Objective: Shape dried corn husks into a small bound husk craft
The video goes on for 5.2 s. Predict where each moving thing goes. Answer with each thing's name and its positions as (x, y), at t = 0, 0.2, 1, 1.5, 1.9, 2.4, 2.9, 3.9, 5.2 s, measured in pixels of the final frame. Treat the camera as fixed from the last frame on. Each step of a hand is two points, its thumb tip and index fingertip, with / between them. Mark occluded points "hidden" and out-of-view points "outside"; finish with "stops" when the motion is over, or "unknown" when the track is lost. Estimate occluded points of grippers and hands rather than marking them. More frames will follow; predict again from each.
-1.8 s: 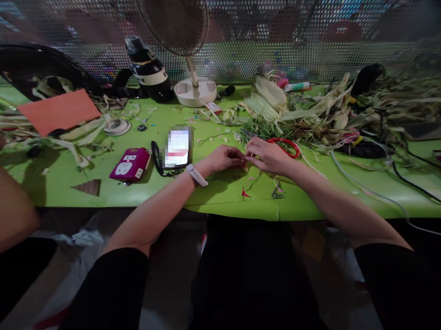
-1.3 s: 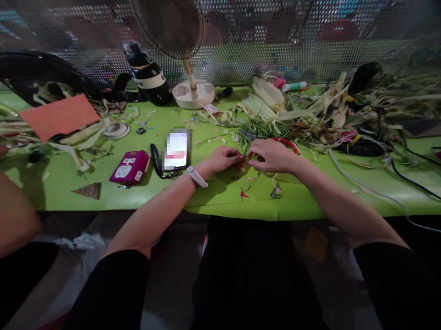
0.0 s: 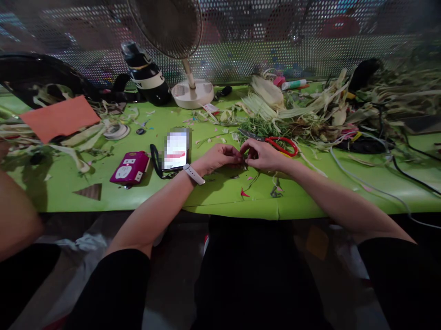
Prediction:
left hand: (244, 162)/(240, 159) (244, 163)/(239, 159) (236, 162)/(240, 162) (238, 161)/(239, 166) (236, 163)/(238, 166) (233, 160)/(237, 158) (235, 164)/(234, 161) stops

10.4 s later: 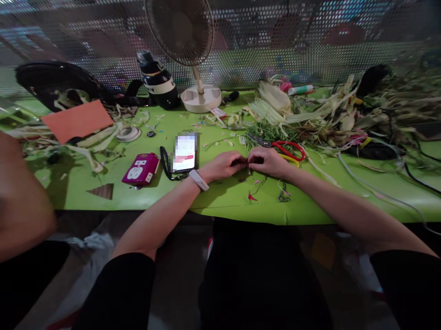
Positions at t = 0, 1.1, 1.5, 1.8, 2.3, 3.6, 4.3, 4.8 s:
small corn husk craft piece: (248, 165) (249, 165) (247, 164) (247, 162) (246, 160) (250, 151) (250, 161) (251, 166)
left hand: (246, 167)/(244, 167) (245, 169)/(243, 167) (242, 167)/(241, 167) (242, 167)/(242, 167) (244, 164)/(241, 166) (242, 156)/(240, 160) (250, 160)/(244, 165) (252, 166)/(244, 169)
right hand: (249, 166)/(249, 166) (250, 166)/(248, 166) (253, 165)/(248, 165) (253, 164)/(248, 164) (251, 162)/(245, 164) (258, 148)/(261, 150) (253, 151)/(258, 155) (252, 161)/(259, 163)

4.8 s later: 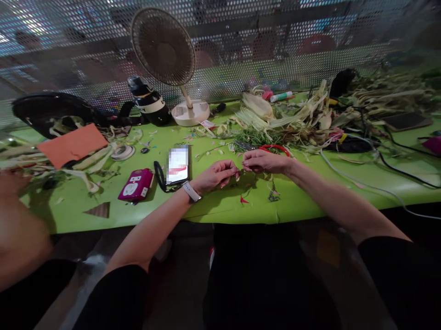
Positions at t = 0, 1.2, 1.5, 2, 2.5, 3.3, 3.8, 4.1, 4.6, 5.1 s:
small corn husk craft piece: (240, 171) (235, 169) (239, 168) (239, 171) (238, 170) (237, 170) (235, 167) (233, 165) (231, 162) (232, 161)
left hand: (241, 171)/(235, 175) (243, 172)/(238, 173) (242, 174)/(238, 173) (242, 176)/(236, 175) (239, 172)/(229, 169) (239, 173)/(230, 169) (236, 168)/(227, 163) (236, 171)/(230, 161) (233, 168)/(228, 158) (232, 165)/(226, 158)
right hand: (241, 166)/(248, 168) (234, 163)/(236, 165) (244, 169)/(237, 169) (242, 172)/(237, 174) (243, 169)/(240, 171) (241, 167)/(239, 169) (243, 165)/(242, 169) (240, 173)/(230, 163) stops

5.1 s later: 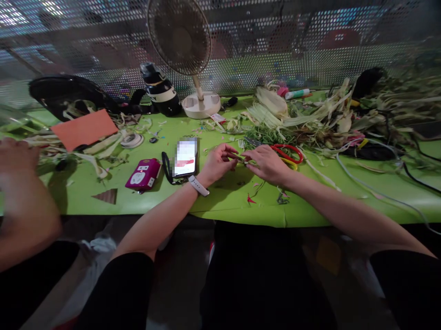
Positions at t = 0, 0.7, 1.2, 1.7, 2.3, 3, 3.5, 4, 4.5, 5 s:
small corn husk craft piece: (240, 158) (243, 157) (245, 156) (245, 157) (243, 165) (243, 177) (244, 169) (230, 167) (240, 162) (246, 144)
left hand: (240, 162)/(235, 154) (240, 161)/(241, 154) (241, 161)/(245, 154) (236, 159)/(242, 159) (236, 167)/(235, 171) (239, 174)/(233, 178) (237, 171)/(230, 174) (232, 164)/(228, 167) (233, 158)/(233, 156) (248, 152)/(247, 140)
right hand: (246, 165)/(240, 156) (244, 160)/(241, 158) (248, 158)/(248, 159) (254, 157)/(255, 161) (251, 164)/(252, 165) (251, 170)/(252, 173) (252, 168)/(251, 169) (253, 172)/(253, 174) (244, 167)/(244, 165) (248, 150)/(249, 151)

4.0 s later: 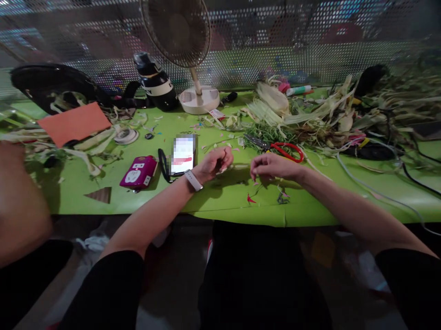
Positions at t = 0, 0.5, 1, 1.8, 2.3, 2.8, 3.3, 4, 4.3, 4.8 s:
small corn husk craft piece: (230, 166) (240, 161) (247, 142) (239, 136) (238, 136) (237, 137) (241, 141) (238, 137) (234, 134) (235, 132)
left hand: (232, 162)/(227, 165) (233, 156)/(233, 154) (248, 150)/(248, 138) (244, 137)/(240, 138) (235, 136)/(232, 134) (235, 135)/(232, 134) (241, 140)/(238, 139) (239, 138)/(235, 135) (237, 136)/(235, 132) (236, 136)/(235, 131)
right hand: (253, 171)/(254, 173) (244, 166)/(244, 163) (248, 148)/(249, 149) (281, 163)/(281, 157) (275, 157)/(281, 149) (268, 154)/(279, 145) (266, 152)/(278, 141) (266, 153)/(279, 149) (269, 162)/(277, 158) (268, 162)/(277, 158)

